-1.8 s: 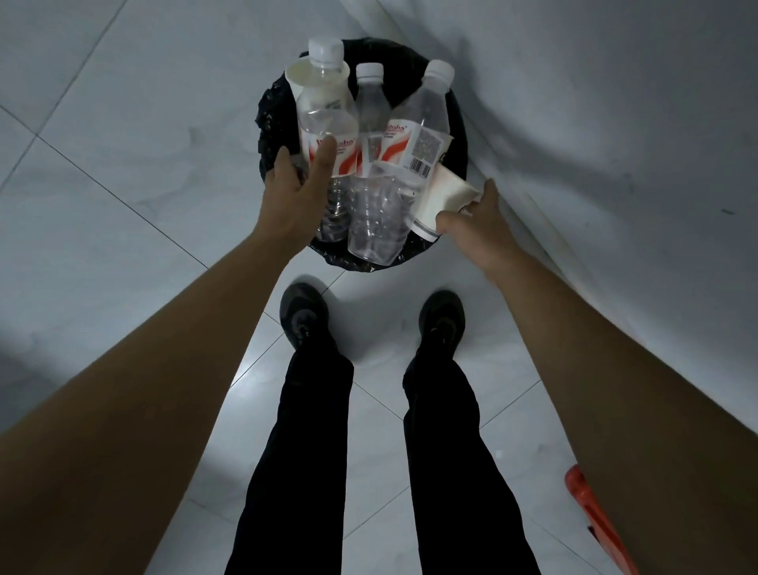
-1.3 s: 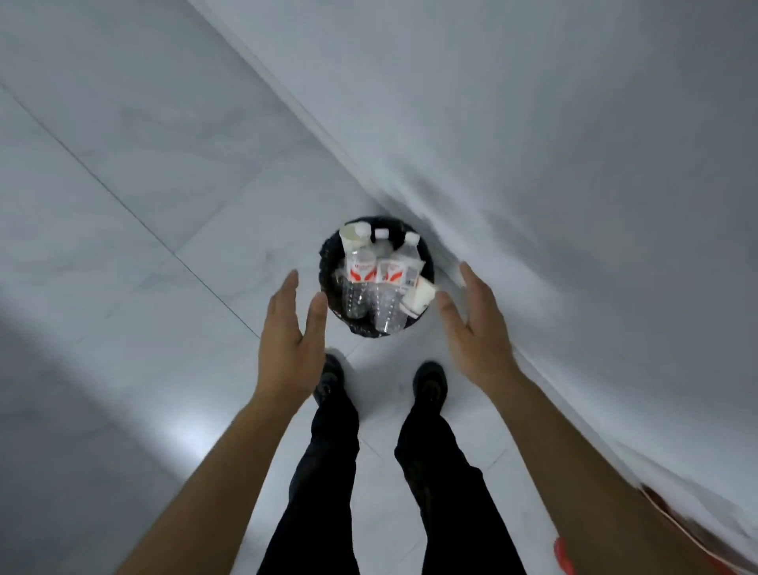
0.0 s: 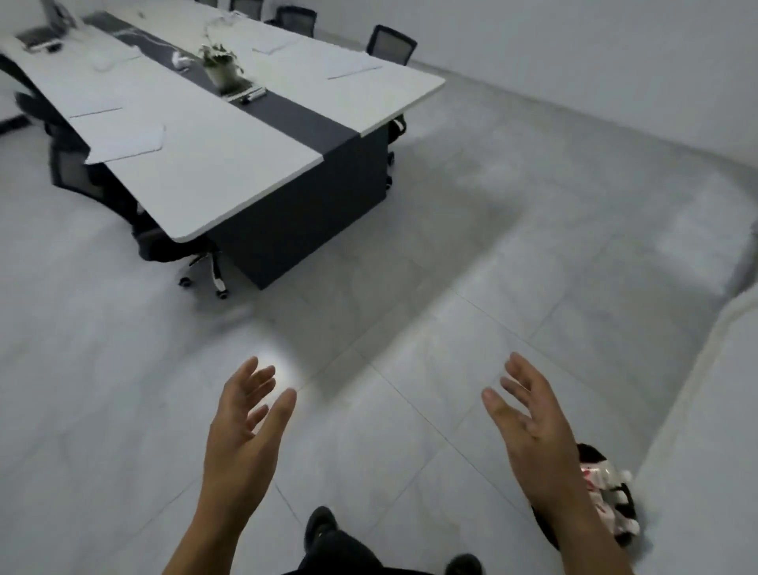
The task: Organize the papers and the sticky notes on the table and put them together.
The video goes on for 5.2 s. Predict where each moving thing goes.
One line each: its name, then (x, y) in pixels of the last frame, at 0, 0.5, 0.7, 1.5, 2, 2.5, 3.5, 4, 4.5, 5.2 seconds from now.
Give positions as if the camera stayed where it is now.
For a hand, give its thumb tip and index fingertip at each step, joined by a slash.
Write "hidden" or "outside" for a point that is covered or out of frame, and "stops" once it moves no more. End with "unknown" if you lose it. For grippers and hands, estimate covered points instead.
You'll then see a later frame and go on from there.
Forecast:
blank paper stack with teal binder clip: hidden (115, 57) (115, 57) (115, 57) (115, 57) (115, 57) (115, 57) (115, 57) (116, 60) (71, 54)
green sticky note pad: hidden (102, 68) (102, 68) (102, 68) (102, 68) (102, 68) (102, 68) (102, 68) (103, 67) (64, 67)
left hand: (291, 396)/(262, 356) outside outside outside outside outside outside (20, 30)/(27, 29) (100, 61)/(102, 55) (55, 56)/(58, 53)
right hand: (488, 394)/(507, 353) (131, 374)/(162, 337) (81, 333)/(117, 304) outside outside outside outside/(1, 40) (38, 35)/(53, 37) (97, 66)/(108, 66) (62, 63)/(63, 69)

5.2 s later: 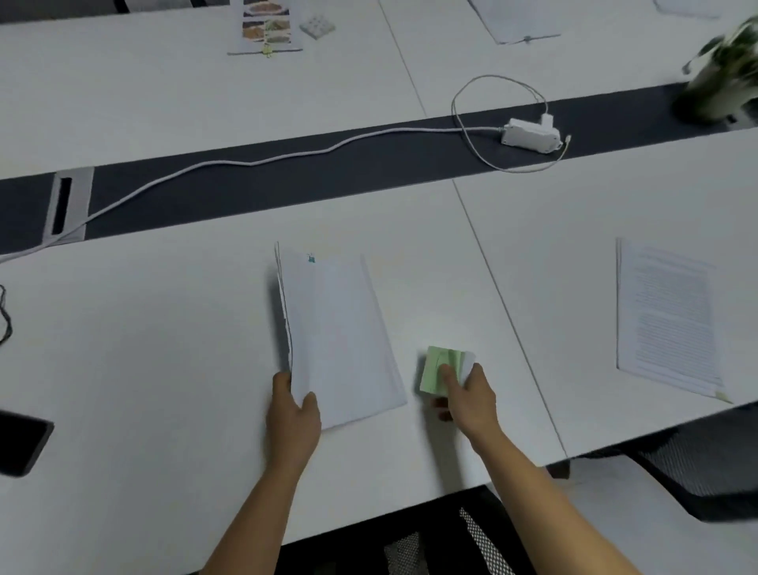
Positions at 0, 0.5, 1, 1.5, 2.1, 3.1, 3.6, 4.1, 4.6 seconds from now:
blank paper stack with teal binder clip: (339, 338) (558, 349) outside outside outside outside outside outside outside
green sticky note pad: (445, 371) outside outside outside outside outside outside outside outside
left hand: (308, 396)/(303, 378) (492, 451)/(488, 411) outside outside outside outside outside outside outside
right hand: (444, 366)/(452, 375) outside outside outside outside outside outside outside outside

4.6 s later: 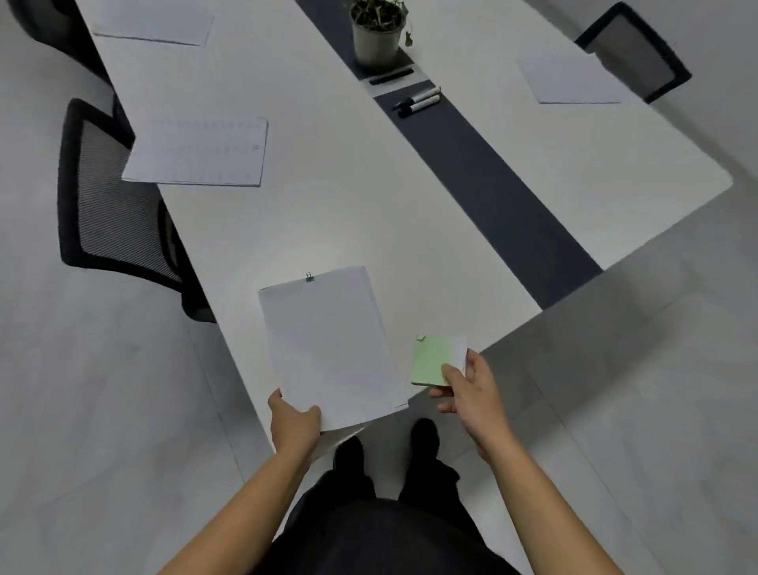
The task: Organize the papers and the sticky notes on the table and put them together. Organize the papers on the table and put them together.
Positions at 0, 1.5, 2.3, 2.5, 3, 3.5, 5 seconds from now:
green sticky note pad: (438, 360) (419, 336) stops
left hand: (315, 406)/(284, 387) (328, 406)/(297, 367) (256, 460)/(221, 442) (177, 552)/(133, 537) outside outside outside
right hand: (448, 365)/(450, 351) (417, 375)/(414, 328) (435, 344)/(427, 317) (379, 372)/(368, 348) (86, 502)/(74, 468) outside outside

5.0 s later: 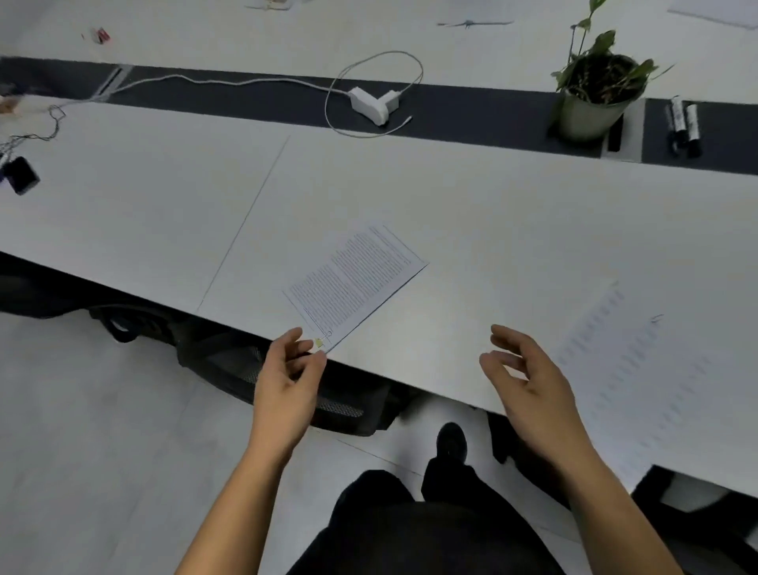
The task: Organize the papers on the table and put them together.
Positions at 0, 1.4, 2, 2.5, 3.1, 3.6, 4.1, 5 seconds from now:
printed text document: (354, 285) (391, 283) (535, 260) outside outside outside outside outside
paper stack with handwritten columns: (634, 377) (604, 390) outside outside hidden outside outside outside
left hand: (319, 354)/(304, 327) (353, 325)/(352, 314) (450, 336)/(452, 312) outside outside outside outside outside
right hand: (489, 356)/(491, 328) (593, 427)/(604, 464) outside outside unknown

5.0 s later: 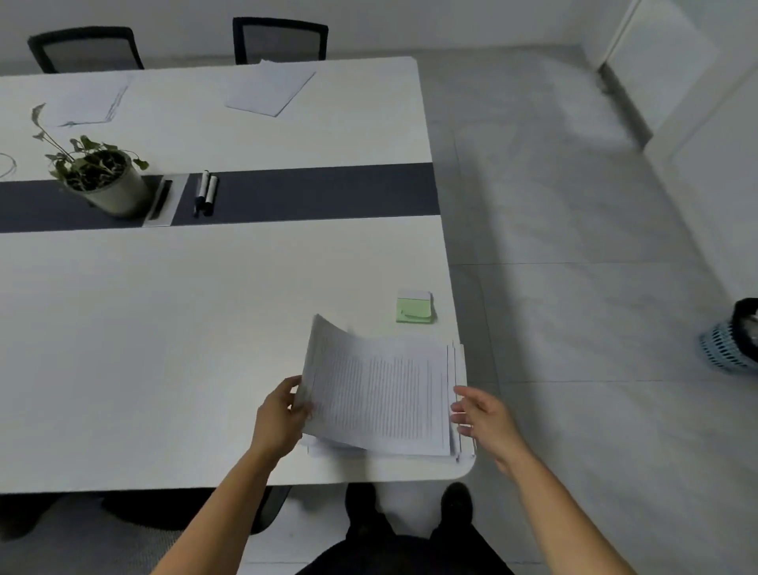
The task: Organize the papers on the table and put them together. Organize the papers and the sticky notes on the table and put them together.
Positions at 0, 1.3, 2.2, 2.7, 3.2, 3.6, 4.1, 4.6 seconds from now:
left hand: (304, 407)/(304, 379) (345, 371)/(331, 341) (672, 270)/(649, 241) (594, 96)/(581, 86) (547, 4)/outside outside outside outside
right hand: (465, 403)/(455, 392) (515, 403)/(529, 382) outside (721, 94)/(716, 87) outside outside outside outside

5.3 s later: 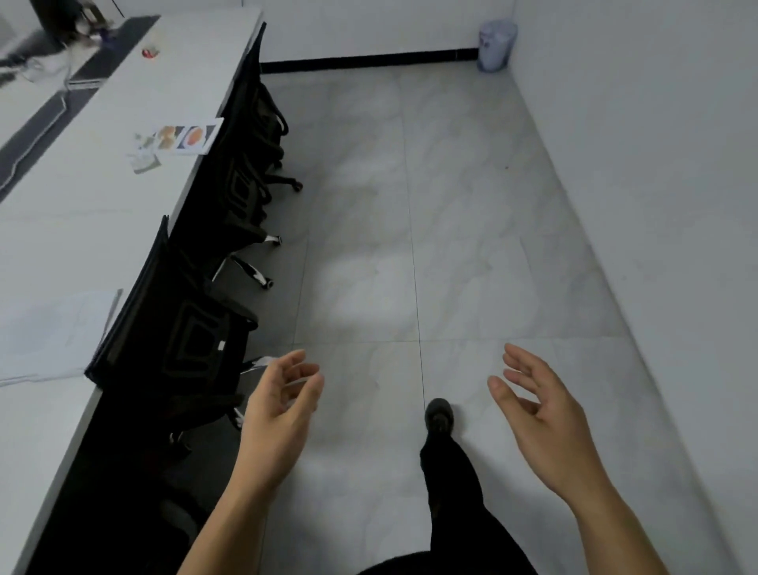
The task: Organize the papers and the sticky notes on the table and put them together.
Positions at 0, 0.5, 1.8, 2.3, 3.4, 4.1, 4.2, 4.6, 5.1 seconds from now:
food picture sheets with yellow binder clip: (180, 136) (180, 136) (180, 136) (177, 137) (68, 94) outside outside hidden hidden
patterned sticky note pad: (144, 162) (144, 162) (144, 162) (145, 160) (147, 46) (135, 135) (101, 216) hidden hidden
left hand: (317, 380)/(308, 355) (303, 156)/(293, 146) (155, 101)/(134, 110) (156, 157)/(132, 161) (143, 38)/(133, 43) (116, 113)/(107, 117) (81, 186)/(64, 207) unknown
right hand: (495, 381)/(504, 347) (401, 122)/(401, 109) (196, 85)/(198, 87) (213, 121)/(215, 127) (116, 49)/(104, 48) (33, 128)/(4, 120) outside outside unknown

